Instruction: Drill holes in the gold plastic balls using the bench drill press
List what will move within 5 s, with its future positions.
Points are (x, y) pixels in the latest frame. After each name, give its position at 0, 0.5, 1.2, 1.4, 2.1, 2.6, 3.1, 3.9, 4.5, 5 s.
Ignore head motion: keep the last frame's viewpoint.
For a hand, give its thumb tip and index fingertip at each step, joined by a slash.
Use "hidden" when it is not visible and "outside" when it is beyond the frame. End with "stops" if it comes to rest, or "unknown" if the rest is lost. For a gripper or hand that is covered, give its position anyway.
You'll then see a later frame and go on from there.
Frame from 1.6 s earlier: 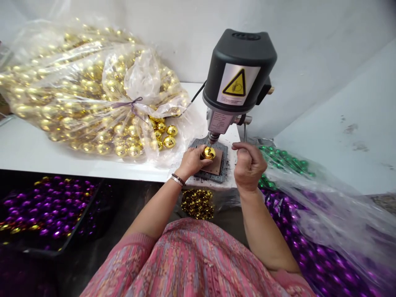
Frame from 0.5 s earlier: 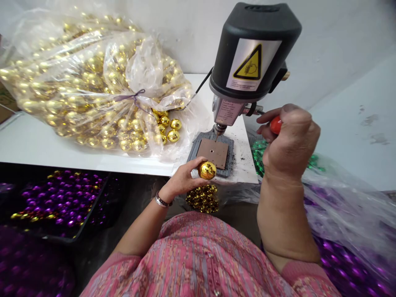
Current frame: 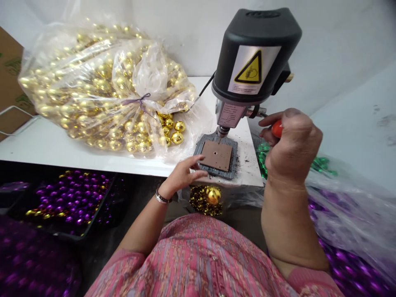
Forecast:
drill press lever with red knob: (278, 129) (276, 130) (277, 129) (291, 102) (302, 75) (300, 84) (300, 69) (301, 64) (274, 128) (264, 142)
gold plastic ball: (178, 138) (182, 139) (201, 146) (207, 147) (214, 147) (216, 145) (214, 145) (216, 149) stops
left hand: (205, 171)/(204, 156) (181, 144)/(183, 133) (203, 153)/(198, 138) (207, 154)/(205, 141) (211, 154)/(213, 143) (216, 153)/(217, 140) (216, 150)/(216, 140) (217, 156)/(218, 144) stops
right hand: (287, 109)/(263, 127) (286, 112)/(258, 127) (289, 106)/(260, 126) (311, 74)/(286, 108) (354, 7)/(300, 81) (321, 39)/(292, 86) (322, 29)/(305, 72) (312, 35)/(298, 64) (270, 111)/(264, 138) (264, 135)/(254, 118)

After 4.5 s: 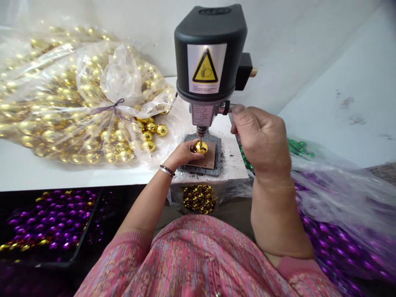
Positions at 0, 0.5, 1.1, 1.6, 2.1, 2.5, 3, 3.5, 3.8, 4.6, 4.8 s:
drill press lever with red knob: (241, 125) (238, 139) (234, 142) (246, 122) (243, 127) (242, 127) (247, 101) (251, 75) (254, 59) (239, 133) (237, 139)
gold plastic ball: (201, 148) (202, 148) (202, 148) (199, 176) hidden hidden hidden hidden hidden hidden hidden
gold plastic ball: (162, 130) (162, 130) (162, 130) (162, 130) (162, 126) (172, 135) (189, 145) (194, 148) (197, 147) (201, 148) (201, 148)
left hand: (202, 156)/(203, 144) (203, 156)/(203, 142) (204, 156)/(203, 143) (194, 162)/(196, 150) (161, 133)/(165, 125) (175, 138)/(175, 132) (193, 150)/(194, 143) (197, 149)/(197, 144) (200, 152)/(198, 140) (204, 156)/(202, 142) (204, 156)/(202, 141)
right hand: (235, 110)/(235, 136) (236, 132)/(226, 117) (232, 137)/(223, 127) (250, 97)/(231, 108) (246, 105)/(228, 110) (246, 107)/(227, 113) unknown

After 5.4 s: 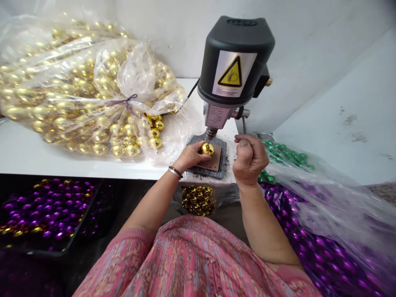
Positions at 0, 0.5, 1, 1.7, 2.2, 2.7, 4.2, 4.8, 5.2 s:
drill press lever with red knob: (246, 148) (270, 101) (270, 108) (267, 111) (268, 108) (275, 93) (243, 148) (271, 109) (269, 113)
gold plastic ball: (156, 143) (156, 143) (167, 143) (187, 144) (200, 147) (206, 149) (207, 150) (201, 179) hidden
gold plastic ball: hidden hidden hidden (168, 117) (168, 117) (168, 117) (168, 117) (168, 117) (169, 132)
left hand: (209, 157)/(208, 144) (208, 159)/(207, 144) (170, 143)/(172, 137) (189, 150)/(188, 138) (204, 148)/(203, 142) (208, 156)/(204, 141) (209, 157)/(207, 143) (198, 170)/(202, 154) (168, 129)/(166, 130)
right hand: (241, 142)/(232, 138) (284, 73)/(257, 96) (284, 81)/(260, 104) (282, 85)/(255, 112) (284, 73)/(260, 113) (299, 42)/(268, 98) (247, 136)/(233, 135) (285, 82)/(260, 106) (283, 89)/(258, 114)

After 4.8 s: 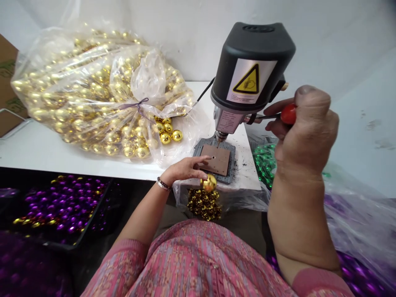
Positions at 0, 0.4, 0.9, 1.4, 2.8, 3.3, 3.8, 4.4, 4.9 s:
drill press lever with red knob: (289, 115) (286, 119) (285, 121) (295, 98) (265, 149) (257, 152) (283, 121) (282, 126) (280, 128)
gold plastic ball: (178, 135) (178, 134) (194, 141) (213, 150) (218, 154) (217, 153) (216, 157) hidden hidden
gold plastic ball: (165, 139) (165, 139) (165, 139) (165, 139) (165, 139) (165, 139) (165, 139) (170, 143) (173, 144)
left hand: (206, 174)/(210, 157) (177, 131)/(174, 132) (193, 140)/(193, 139) (213, 154)/(211, 147) (217, 161)/(215, 144) (217, 161)/(215, 145) (214, 165)/(215, 147) (169, 142)/(171, 134) (175, 149)/(171, 140)
right hand: (306, 87)/(276, 111) (304, 94)/(274, 120) (304, 95)/(266, 119) (322, 56)/(295, 104) (264, 137)/(247, 140) (254, 148)/(244, 139) (292, 98)/(266, 119) (292, 105)/(268, 126) (291, 107)/(265, 128)

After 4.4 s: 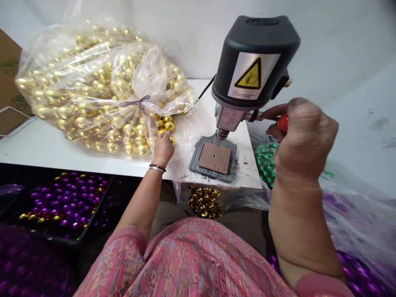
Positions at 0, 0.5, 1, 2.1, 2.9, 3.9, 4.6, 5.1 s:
drill press lever with red knob: (284, 123) (282, 124) (288, 113) (267, 146) (259, 152) (287, 119) (281, 126) (280, 127)
gold plastic ball: (170, 140) (173, 142) (209, 149) (217, 151) (216, 150) (210, 193) hidden hidden
gold plastic ball: hidden (164, 134) (164, 134) (164, 134) (164, 134) (164, 134) (178, 145) (196, 146)
left hand: (170, 140)/(172, 131) (175, 147)/(172, 138) (208, 150)/(209, 145) (219, 156)/(216, 147) (218, 157)/(216, 146) (198, 156)/(200, 147) (179, 142)/(179, 143) (195, 144)/(196, 143)
right hand: (295, 101)/(269, 123) (293, 103)/(266, 124) (307, 82)/(272, 112) (264, 136)/(252, 144) (256, 146)/(245, 143) (304, 94)/(274, 121) (298, 104)/(266, 127) (296, 102)/(264, 125)

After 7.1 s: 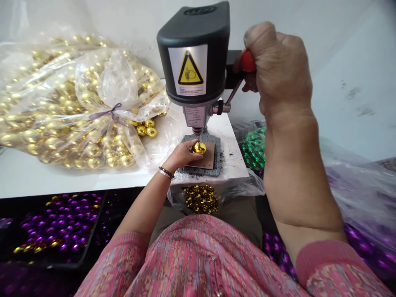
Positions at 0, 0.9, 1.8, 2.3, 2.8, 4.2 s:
drill press lever with red knob: (247, 61) (230, 139) (240, 110) (237, 117) (237, 114) hidden
gold plastic ball: (199, 148) (199, 149) (195, 172) hidden hidden hidden
gold plastic ball: (152, 132) (152, 132) (152, 132) (152, 131) (165, 137) (200, 148)
left hand: (201, 156)/(200, 141) (203, 157)/(201, 141) (197, 179)/(202, 159) (151, 134)/(153, 124) (167, 140)/(168, 134) (202, 156)/(201, 141)
right hand: (249, 30)/(243, 61) (227, 135)/(219, 124) (242, 78)/(227, 105) (238, 91)/(222, 106) (238, 96)/(223, 111) unknown

